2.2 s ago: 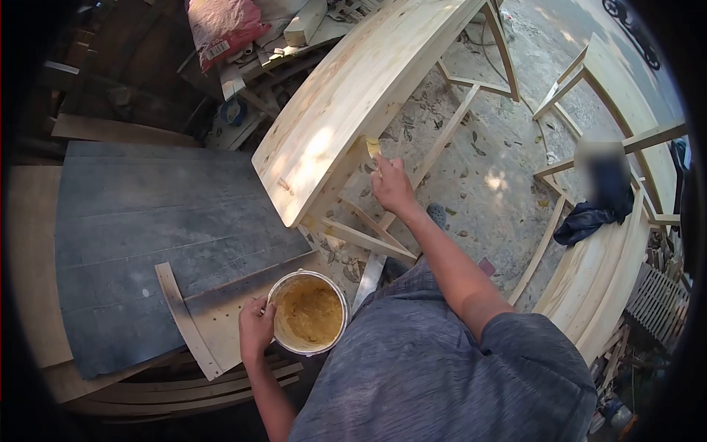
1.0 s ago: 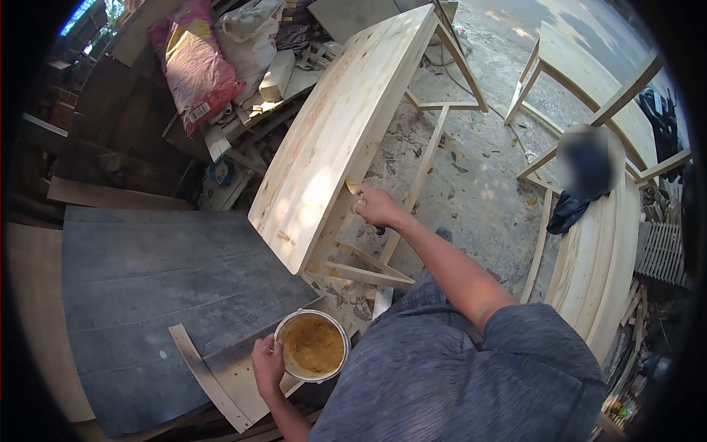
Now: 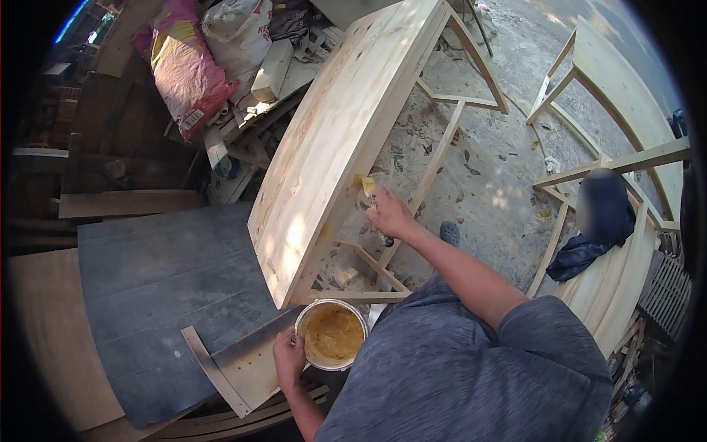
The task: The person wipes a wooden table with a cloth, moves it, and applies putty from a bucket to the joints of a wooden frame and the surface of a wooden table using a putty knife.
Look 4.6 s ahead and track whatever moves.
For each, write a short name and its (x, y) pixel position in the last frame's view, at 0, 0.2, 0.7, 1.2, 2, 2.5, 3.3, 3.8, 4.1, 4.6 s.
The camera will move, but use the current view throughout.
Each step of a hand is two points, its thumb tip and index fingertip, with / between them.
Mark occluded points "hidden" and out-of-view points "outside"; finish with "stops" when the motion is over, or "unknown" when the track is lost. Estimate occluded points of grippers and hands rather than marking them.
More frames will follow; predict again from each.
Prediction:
white bucket of yellow putty: (331, 335) (329, 335) (322, 337) (340, 307) (460, 192) (413, 78) (403, 28) stops
putty knife: (371, 197) (363, 216) (352, 222) (360, 254) (463, 114) (511, 43) (462, 3) outside outside (460, 6)
left hand: (303, 335)/(297, 328) (299, 336)/(294, 329) (294, 340)/(289, 331) (307, 303)/(302, 296) (431, 171)/(424, 171) (369, 63)/(370, 63) (366, 1)/(362, 11) outside/(366, 9) outside/(369, 3) outside/(364, 7)
right hand: (368, 216)/(371, 200) (366, 224)/(367, 208) (351, 234)/(353, 217) (379, 264)/(373, 256) (437, 211)/(435, 206) (514, 53)/(507, 53) (473, 9)/(461, 3) (473, 7)/(463, 0) (472, 8)/(464, 3) (476, 17)/(466, 9)

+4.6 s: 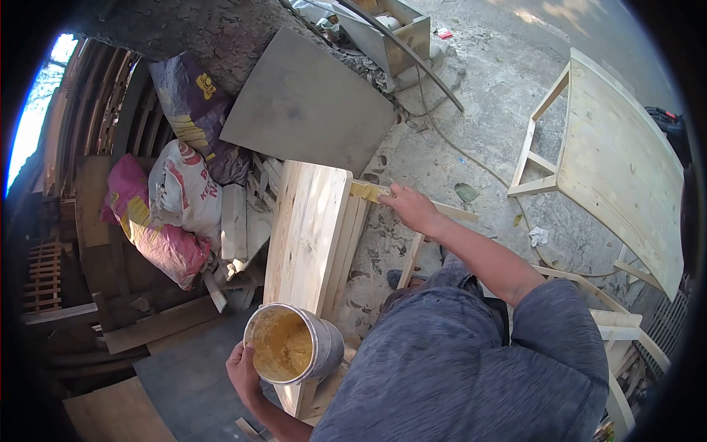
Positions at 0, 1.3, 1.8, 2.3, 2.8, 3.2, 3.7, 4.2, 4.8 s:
white bucket of yellow putty: (291, 344) (290, 343) (290, 339) (287, 337) (308, 346) (384, 336) (441, 323) (389, 275) (385, 265)
putty knife: (373, 196) (367, 204) (371, 209) (373, 205) (363, 336) (415, 292) (450, 259) (469, 240) (455, 219)
left hand: (250, 345)/(253, 341) (249, 342)/(253, 339) (248, 336)/(252, 333) (248, 327)/(252, 326) (277, 323)/(276, 309) (360, 312)/(361, 293) (418, 311)/(415, 299) (359, 276)/(360, 267) (354, 271)/(356, 267)
right hand: (397, 209)/(383, 197) (381, 224)/(375, 209) (375, 229)/(376, 215) (370, 230)/(374, 216) (378, 355)/(371, 333) (388, 324)/(394, 318) (425, 319)/(428, 314) (471, 253)/(470, 239) (464, 231)/(459, 221)

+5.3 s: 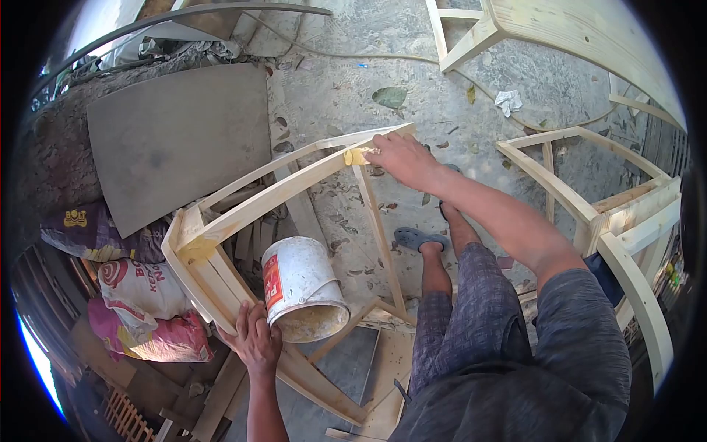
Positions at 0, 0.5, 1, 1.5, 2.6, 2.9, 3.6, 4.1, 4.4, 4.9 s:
white bucket of yellow putty: (304, 290) (304, 288) (303, 288) (304, 287) (307, 307) (310, 324) (308, 330) (307, 334) (307, 331) (307, 306)
putty knife: (363, 156) (421, 138) (416, 145) (417, 145) (454, 251) (439, 310) (457, 308) (468, 306) (410, 231) (357, 176)
right hand: (387, 160)/(379, 154) (426, 154)/(421, 139) (421, 158)/(415, 146) (421, 152)/(417, 140) (455, 259)/(453, 256) (437, 317)/(436, 309) unknown

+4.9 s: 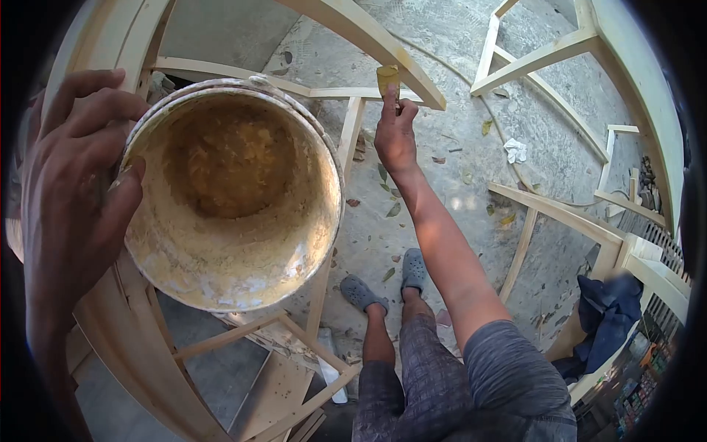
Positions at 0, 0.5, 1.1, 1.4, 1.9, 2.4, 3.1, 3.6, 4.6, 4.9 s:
white bucket of yellow putty: (232, 193) (229, 190) (232, 188) (232, 188) (233, 190) (228, 199) (237, 286) (308, 435) outside outside
putty knife: (390, 91) (377, 95) (398, 101) (400, 101) (408, 197) (411, 306) (392, 325) (378, 394) outside outside
left hand: (115, 167)/(132, 134) (114, 168)/(128, 135) (117, 169)/(127, 140) (115, 172)/(129, 139) (115, 187)/(116, 159) (116, 188)/(98, 186) (113, 183)/(89, 177) unknown
right hand: (389, 119)/(391, 85) (370, 127)/(383, 95) (385, 117)/(399, 96) (393, 121)/(402, 99) (399, 211)/(412, 197) (416, 315)/(418, 305) (396, 325)/(398, 317) unknown

